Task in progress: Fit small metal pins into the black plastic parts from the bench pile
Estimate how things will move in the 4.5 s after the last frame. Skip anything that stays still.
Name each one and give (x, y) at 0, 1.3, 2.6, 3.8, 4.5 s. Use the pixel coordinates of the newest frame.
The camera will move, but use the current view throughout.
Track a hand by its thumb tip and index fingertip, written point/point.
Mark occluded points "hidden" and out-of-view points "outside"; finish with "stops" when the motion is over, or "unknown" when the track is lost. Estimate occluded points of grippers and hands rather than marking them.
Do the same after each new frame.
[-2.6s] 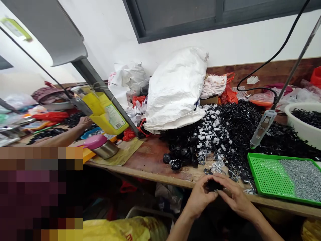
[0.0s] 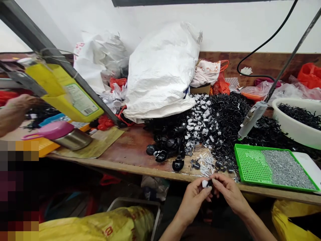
small black and white plastic part: (206, 183) (216, 191) (206, 189) (211, 178) (215, 180)
left hand: (211, 186)/(212, 182) (219, 195)/(216, 188) (212, 191)/(207, 184) (216, 181)/(212, 173) (221, 186)/(218, 178)
right hand: (212, 180)/(209, 180) (221, 193)/(218, 196) (220, 174)/(218, 179) (216, 177)/(213, 172) (221, 183)/(218, 177)

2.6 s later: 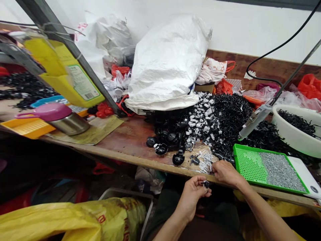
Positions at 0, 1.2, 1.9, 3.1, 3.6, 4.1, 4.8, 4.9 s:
small black and white plastic part: (206, 184) (211, 174) (215, 176) (216, 181) (216, 183) (213, 183) (216, 176) (214, 176)
small metal pin: (212, 172) (214, 172) (218, 174) (220, 177) hidden hidden hidden hidden
left hand: (211, 186)/(206, 179) (216, 177)/(212, 170) (220, 182)/(218, 174) (218, 185)/(220, 178) (220, 186)/(221, 181) (221, 187)/(218, 179) (194, 164)/(189, 155) (185, 159)/(178, 150)
right hand: (218, 171)/(216, 176) (217, 174)/(213, 169) (221, 179)/(218, 174) (223, 181)/(222, 179) (222, 183)/(222, 184) (219, 192)/(215, 182) (218, 178)/(216, 171) (216, 178)/(215, 171)

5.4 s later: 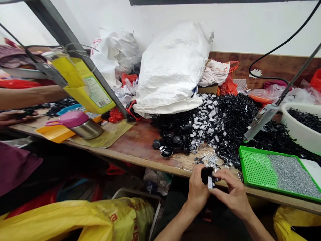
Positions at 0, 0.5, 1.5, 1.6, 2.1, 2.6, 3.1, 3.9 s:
round black plastic housing: (207, 175) (219, 191) (214, 189) (215, 188) (216, 185) (216, 186) (218, 188) (209, 186)
small black and white plastic part: (211, 182) (220, 190) (209, 178) (211, 177) (213, 180) (213, 177) (216, 183) (208, 182)
thin curved black plastic lever: hidden hidden (221, 163) (222, 163) (221, 177) (222, 176) (220, 183) (213, 181)
left hand: (209, 177)/(207, 168) (225, 198)/(224, 184) (215, 182)/(213, 174) (217, 182)/(215, 173) (217, 185)/(219, 176) (217, 182)/(215, 171) (222, 190)/(220, 179) (215, 186)/(213, 177)
right hand: (214, 184)/(214, 177) (224, 196)/(220, 188) (224, 167)/(218, 162) (223, 168)/(218, 160) (222, 177)/(221, 178) (224, 183)/(224, 172) (217, 193)/(215, 183) (216, 187)/(210, 178)

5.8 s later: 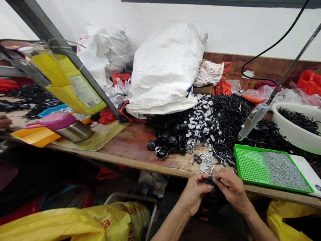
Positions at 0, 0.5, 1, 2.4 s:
round black plastic housing: (213, 193) (217, 200) (200, 177) (202, 181)
small black and white plastic part: (210, 181) (215, 189) (195, 170) (197, 172)
thin curved black plastic lever: (214, 177) (223, 181) hidden hidden
left hand: (215, 188)/(212, 179) (219, 196)/(219, 187) (200, 172)/(197, 168) (202, 175)/(199, 169)
right hand: (216, 180)/(214, 181) (217, 184)/(220, 178) (225, 164)/(220, 157) (228, 143)/(224, 143)

